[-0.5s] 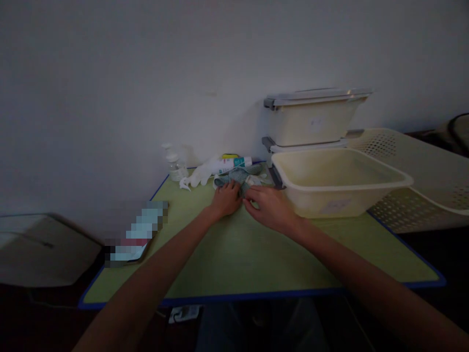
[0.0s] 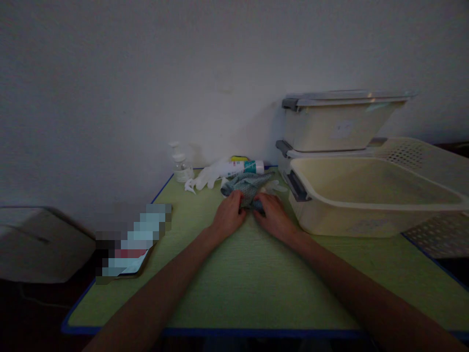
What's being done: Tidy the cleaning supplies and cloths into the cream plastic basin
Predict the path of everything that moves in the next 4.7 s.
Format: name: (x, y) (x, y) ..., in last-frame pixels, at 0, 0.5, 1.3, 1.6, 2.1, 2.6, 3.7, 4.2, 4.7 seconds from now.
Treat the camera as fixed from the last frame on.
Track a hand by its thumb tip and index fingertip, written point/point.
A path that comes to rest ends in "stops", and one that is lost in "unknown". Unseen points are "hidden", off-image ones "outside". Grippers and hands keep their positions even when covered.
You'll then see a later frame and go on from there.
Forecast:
grey-green cloth: (247, 188) (236, 182) (227, 169) (232, 170) (233, 173) (236, 179) (254, 195) stops
left hand: (239, 209)/(245, 198) (227, 189)/(223, 185) (222, 192)/(217, 170) (224, 194)/(219, 173) (229, 198)/(223, 175) (230, 200)/(229, 181) (236, 197)/(229, 177) (218, 176)/(213, 171) unknown
right hand: (257, 210)/(253, 203) (254, 209)/(251, 197) (246, 214)/(246, 200) (249, 215)/(247, 207) (249, 215)/(247, 208) (250, 215)/(246, 210) (247, 214)/(243, 201) stops

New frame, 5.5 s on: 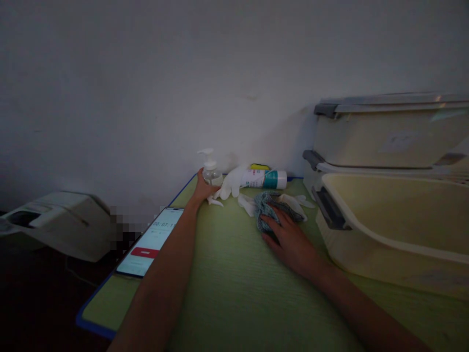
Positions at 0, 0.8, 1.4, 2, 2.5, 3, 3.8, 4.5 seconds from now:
clear pump bottle: (212, 172) (215, 173) (216, 174) (218, 173) (218, 172) (222, 171) stops
white disinfectant bottle with teal label: (259, 179) (259, 179) (259, 179) (259, 179) (259, 179) (259, 179) (264, 177) (272, 164)
left hand: (221, 187)/(205, 168) (225, 186)/(208, 169) (224, 189)/(210, 170) (225, 188)/(216, 176) (226, 187)/(215, 175) (230, 174)/(230, 165) (268, 180)/(269, 170) (274, 171)/(276, 154)

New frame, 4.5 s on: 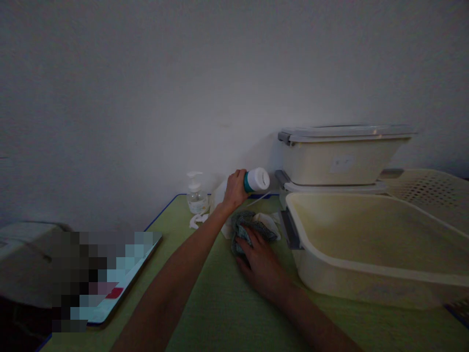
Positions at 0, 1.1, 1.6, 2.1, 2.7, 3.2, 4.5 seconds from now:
white disinfectant bottle with teal label: (243, 185) (239, 258) (243, 253) (234, 261) (228, 269) (220, 265) (217, 264)
left hand: (247, 190)/(248, 175) (235, 255)/(249, 251) (234, 241)/(220, 208) (224, 226)/(225, 218) (212, 228)/(238, 240) (201, 226)/(234, 235) (200, 228)/(236, 229)

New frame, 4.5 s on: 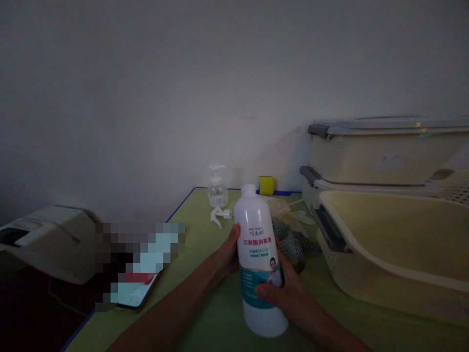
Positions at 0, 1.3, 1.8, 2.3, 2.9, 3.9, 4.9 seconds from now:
white disinfectant bottle with teal label: (259, 262) (259, 264) (260, 263) (262, 257) (264, 251) (299, 254) outside
left hand: (236, 223)/(268, 226) (236, 223)/(271, 229) (236, 227)/(273, 226) (245, 220)/(269, 223) (246, 217)/(267, 225) (266, 191)/(290, 193) (455, 244)/(414, 206)

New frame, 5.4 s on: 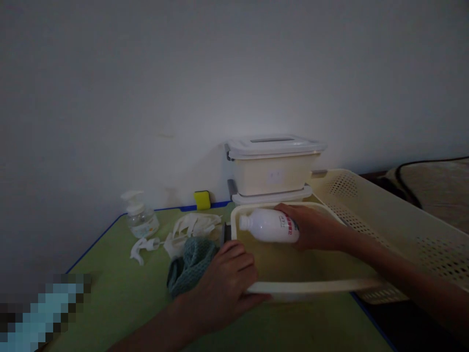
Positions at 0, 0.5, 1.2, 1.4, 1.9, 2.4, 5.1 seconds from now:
white disinfectant bottle with teal label: (282, 227) (278, 240) (277, 246) (277, 247) (277, 247) (283, 245) hidden
left hand: (272, 290)/(252, 287) (274, 285)/(251, 285) (273, 283)/(250, 285) (272, 282)/(250, 285) stops
right hand: (296, 241)/(273, 217) (290, 251)/(271, 230) (292, 261)/(269, 235) (293, 262)/(268, 235) (294, 267)/(270, 238) (296, 222)/(289, 207) unknown

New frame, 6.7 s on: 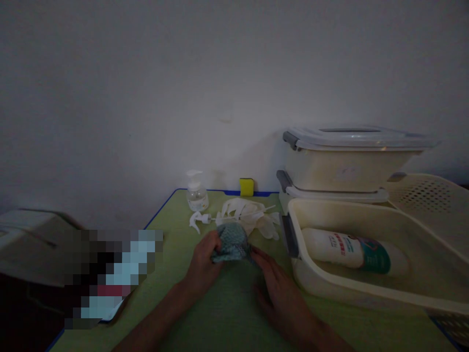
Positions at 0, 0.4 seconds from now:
grey-green cloth: (232, 242) (240, 233)
left hand: (217, 253)/(216, 255) (241, 267)/(247, 250)

